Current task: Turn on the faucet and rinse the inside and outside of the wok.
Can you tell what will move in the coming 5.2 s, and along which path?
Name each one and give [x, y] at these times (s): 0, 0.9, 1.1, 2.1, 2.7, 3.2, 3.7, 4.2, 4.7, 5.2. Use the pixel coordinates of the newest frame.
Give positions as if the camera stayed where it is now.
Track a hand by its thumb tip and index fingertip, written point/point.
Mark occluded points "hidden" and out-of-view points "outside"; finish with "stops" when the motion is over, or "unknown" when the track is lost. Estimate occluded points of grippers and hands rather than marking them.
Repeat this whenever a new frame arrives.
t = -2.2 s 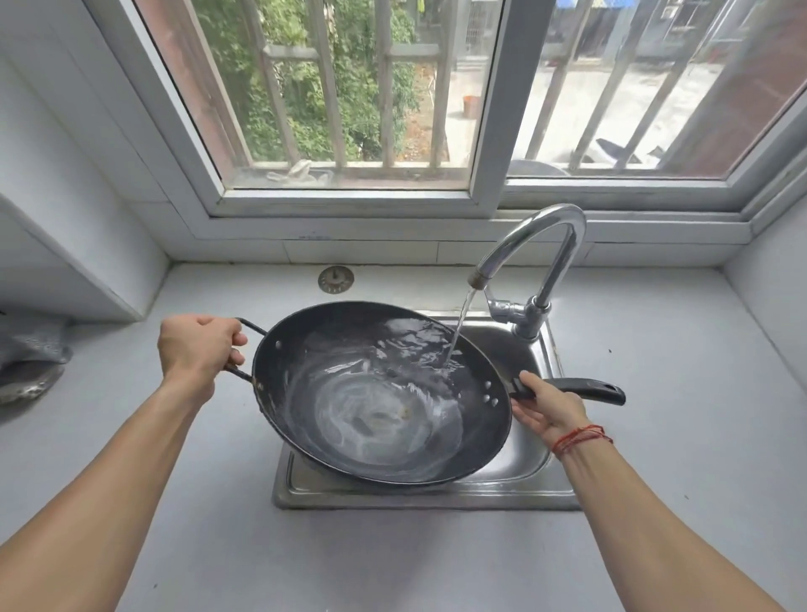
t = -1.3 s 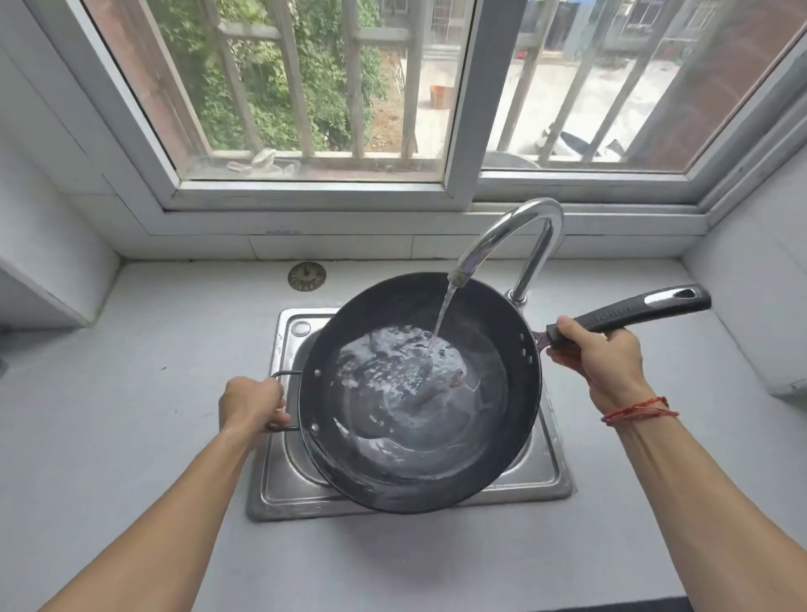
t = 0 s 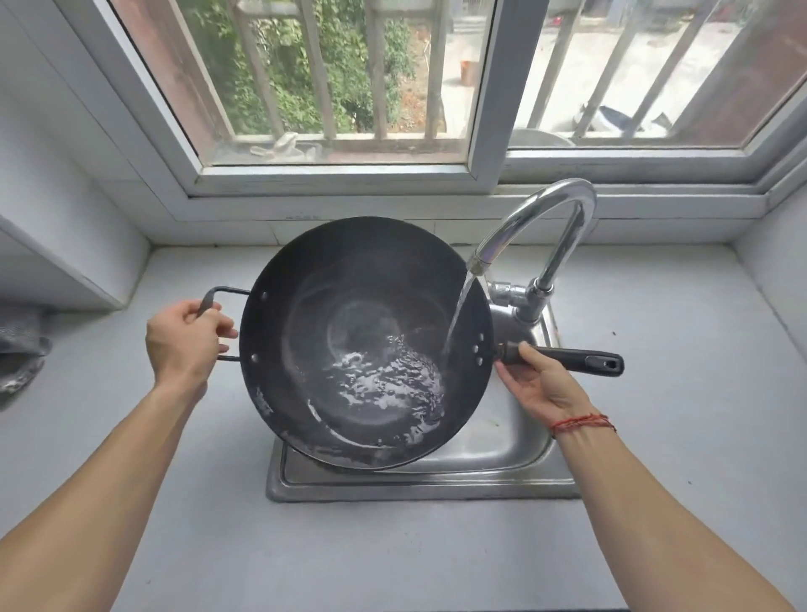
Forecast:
black wok with long handle: [366, 343] [410, 401] [420, 416] [408, 425] [406, 406] [375, 355] [331, 346] [287, 339] [264, 334] [321, 372]
left hand: [222, 323]/[222, 311] [253, 357]/[261, 360] [264, 374]/[272, 377] [255, 412]/[270, 399] [241, 427]/[272, 395] [230, 384]/[248, 381] [219, 397]/[236, 389] [169, 398]/[184, 394] [117, 363]/[131, 372] [179, 351]/[183, 369]
right hand: [514, 342]/[507, 346] [556, 371]/[558, 391] [574, 371]/[581, 388] [594, 342]/[595, 342] [610, 300]/[616, 300] [614, 259]/[622, 263] [570, 209]/[580, 214] [515, 249]/[520, 244] [493, 278]/[500, 281] [505, 333]/[508, 339]

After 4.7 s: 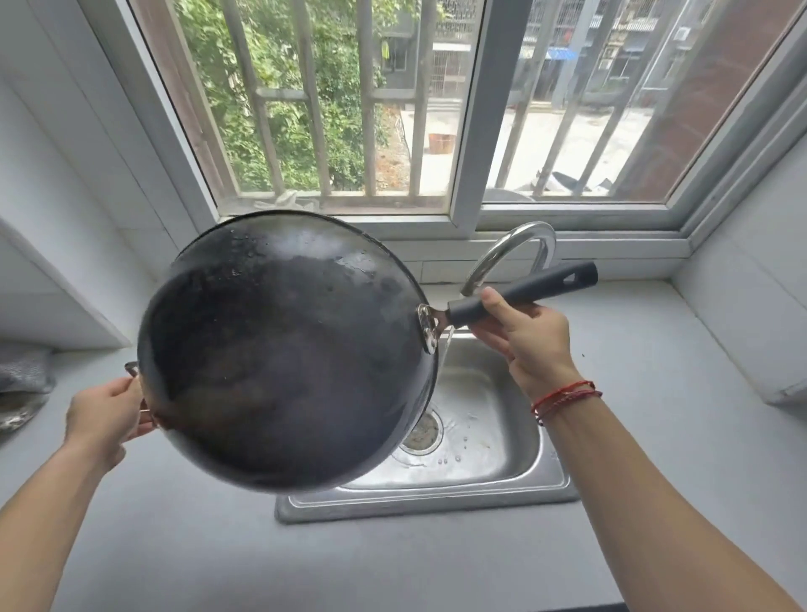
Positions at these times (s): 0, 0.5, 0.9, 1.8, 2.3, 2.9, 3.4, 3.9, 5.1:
black wok with long handle: [289, 351] [332, 391] [350, 397] [382, 402] [402, 408] [435, 416] [439, 409] [412, 378] [381, 345]
left hand: [141, 387]/[155, 395] [198, 376]/[200, 394] [225, 379]/[228, 396] [260, 375]/[262, 391] [279, 373]/[282, 390] [315, 371]/[316, 391] [319, 368]/[318, 392] [292, 348]/[295, 366] [263, 337]/[268, 350]
right hand: [483, 295]/[487, 300] [492, 348]/[495, 356] [501, 360]/[504, 366] [525, 377]/[530, 385] [548, 388]/[552, 397] [583, 406]/[585, 413] [584, 395]/[586, 402] [553, 365]/[553, 371] [517, 330]/[517, 335]

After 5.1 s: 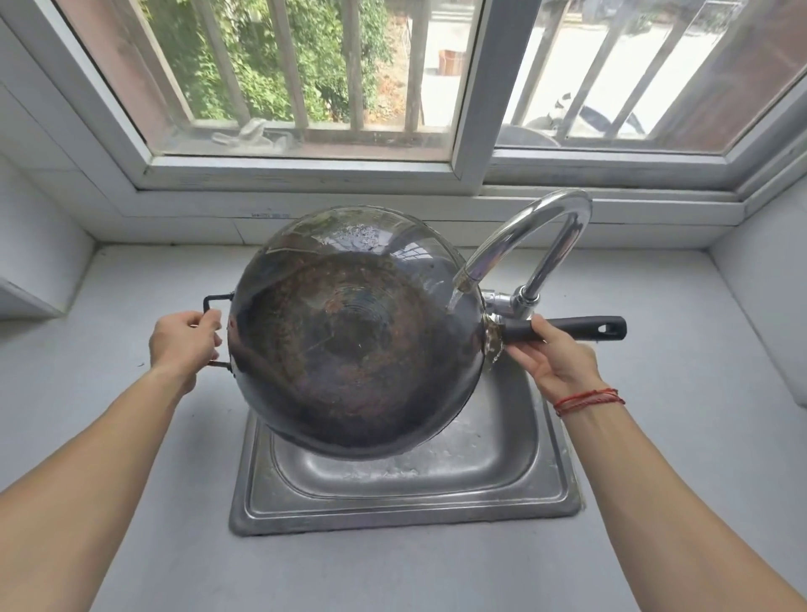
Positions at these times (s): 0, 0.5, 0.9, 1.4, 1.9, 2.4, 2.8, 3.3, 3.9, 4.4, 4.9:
black wok with long handle: [357, 332] [388, 336] [402, 350] [415, 361] [439, 367] [463, 371] [468, 367] [454, 364] [390, 347] [367, 357] [366, 376]
left hand: [213, 317]/[220, 332] [243, 315]/[250, 332] [257, 323]/[264, 340] [273, 321]/[277, 342] [299, 318]/[304, 339] [323, 313]/[325, 332] [325, 304]/[324, 324] [310, 307]/[313, 326] [246, 318]/[253, 338] [224, 337]/[231, 355] [222, 350]/[225, 368]
right hand: [525, 319]/[524, 324] [555, 328]/[555, 334] [568, 350]/[565, 356] [576, 375]/[573, 377] [592, 396]/[587, 399] [616, 403]/[611, 409] unknown

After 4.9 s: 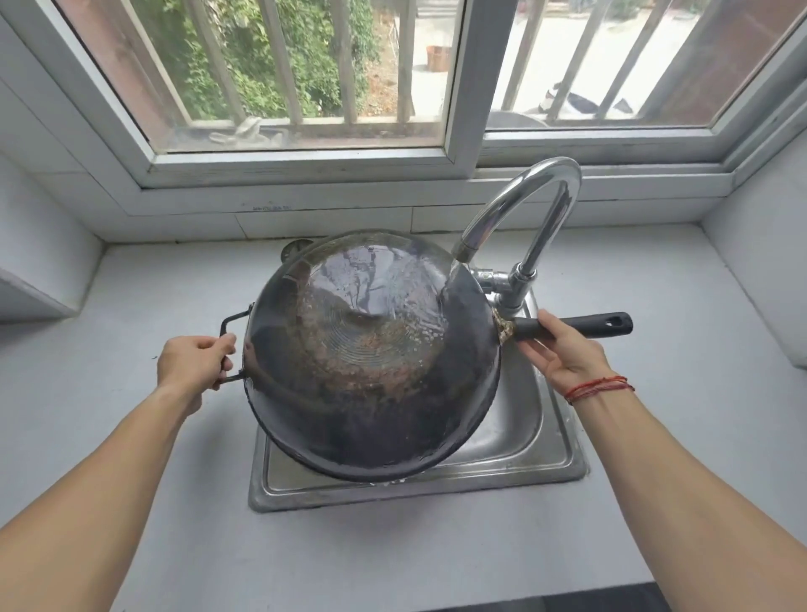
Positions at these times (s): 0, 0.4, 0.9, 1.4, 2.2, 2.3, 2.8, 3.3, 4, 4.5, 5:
black wok with long handle: [372, 355] [367, 375] [375, 393] [390, 345] [372, 335] [369, 335] [377, 338] [432, 335] [456, 342] [395, 338] [373, 344]
left hand: [232, 337]/[237, 354] [219, 353]/[221, 372] [216, 383]/[202, 393] [196, 406]/[218, 394] [200, 405]/[221, 389] [203, 402]/[224, 388] [218, 399]/[237, 388] [272, 366]/[291, 357] [292, 335]/[311, 337] [226, 356]/[240, 359] [212, 367]/[215, 363]
right hand: [532, 313]/[536, 320] [532, 326]/[535, 333] [555, 363]/[557, 360] [568, 371]/[574, 368] [540, 348]/[537, 346] [535, 341]/[531, 342] [535, 338]/[536, 341] [586, 363]/[580, 366] [613, 398]/[615, 399] [564, 355]/[572, 356] [546, 344]/[551, 348]

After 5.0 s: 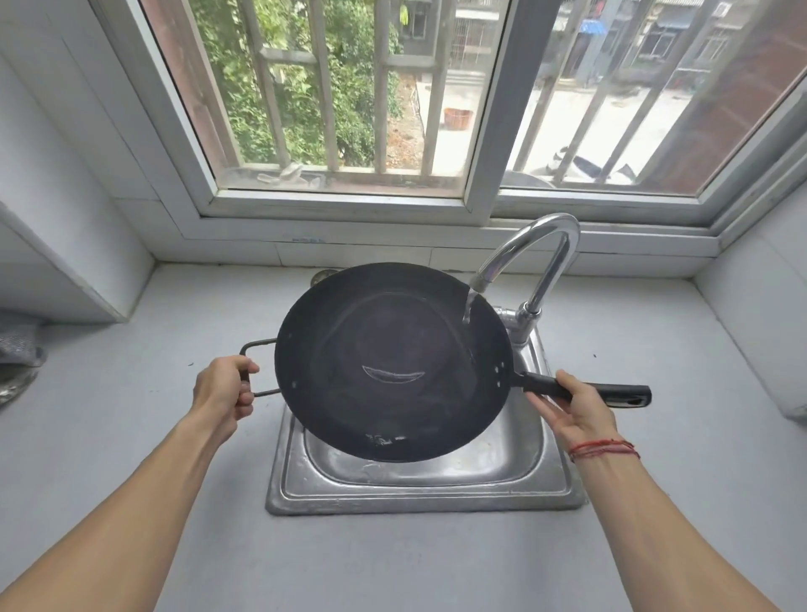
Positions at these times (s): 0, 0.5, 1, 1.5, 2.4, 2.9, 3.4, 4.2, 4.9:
black wok with long handle: [393, 362] [402, 359] [409, 371] [393, 391] stops
chrome faucet lever: [499, 314] [499, 314] [499, 314] [499, 314] [499, 314] [481, 304] [476, 297] [492, 303] [492, 303]
left hand: [251, 371]/[253, 368] [260, 340]/[271, 346] [281, 350]/[287, 353] [265, 362]/[268, 362] [269, 370]/[272, 372] [270, 370]/[273, 372] [266, 371]/[271, 375] [264, 366]/[265, 373] [268, 365]/[265, 378]
right hand: [548, 373]/[553, 378] [556, 351]/[558, 358] [554, 357]/[561, 366] [537, 358]/[539, 367] [530, 371]/[533, 399] [479, 297]/[482, 303] [481, 301]/[479, 303] [513, 345]/[511, 356] [516, 369]/[515, 382]

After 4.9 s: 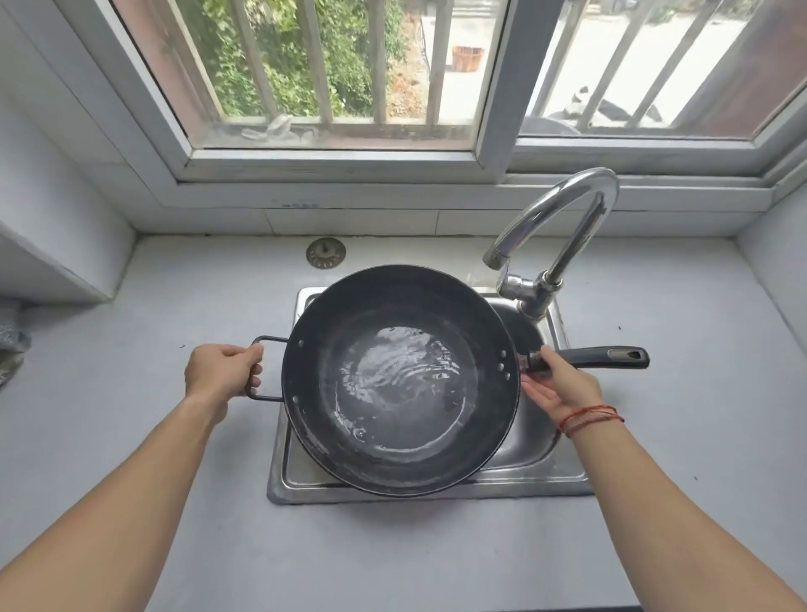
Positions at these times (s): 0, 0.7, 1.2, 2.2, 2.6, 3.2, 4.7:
black wok with long handle: [401, 380] [399, 344] [397, 305] [384, 258] [374, 242] [361, 238] [367, 386]
left hand: [261, 349]/[259, 363] [245, 334]/[246, 336] [244, 308]/[240, 303] [227, 305]/[221, 310] [213, 298]/[204, 304] [195, 300]/[187, 308] [176, 371]/[181, 388]
right hand: [534, 348]/[532, 362] [562, 307]/[562, 319] [559, 281]/[553, 296] [555, 269]/[551, 269] [555, 257]/[543, 251] [548, 255]/[540, 248] [521, 329]/[524, 324]

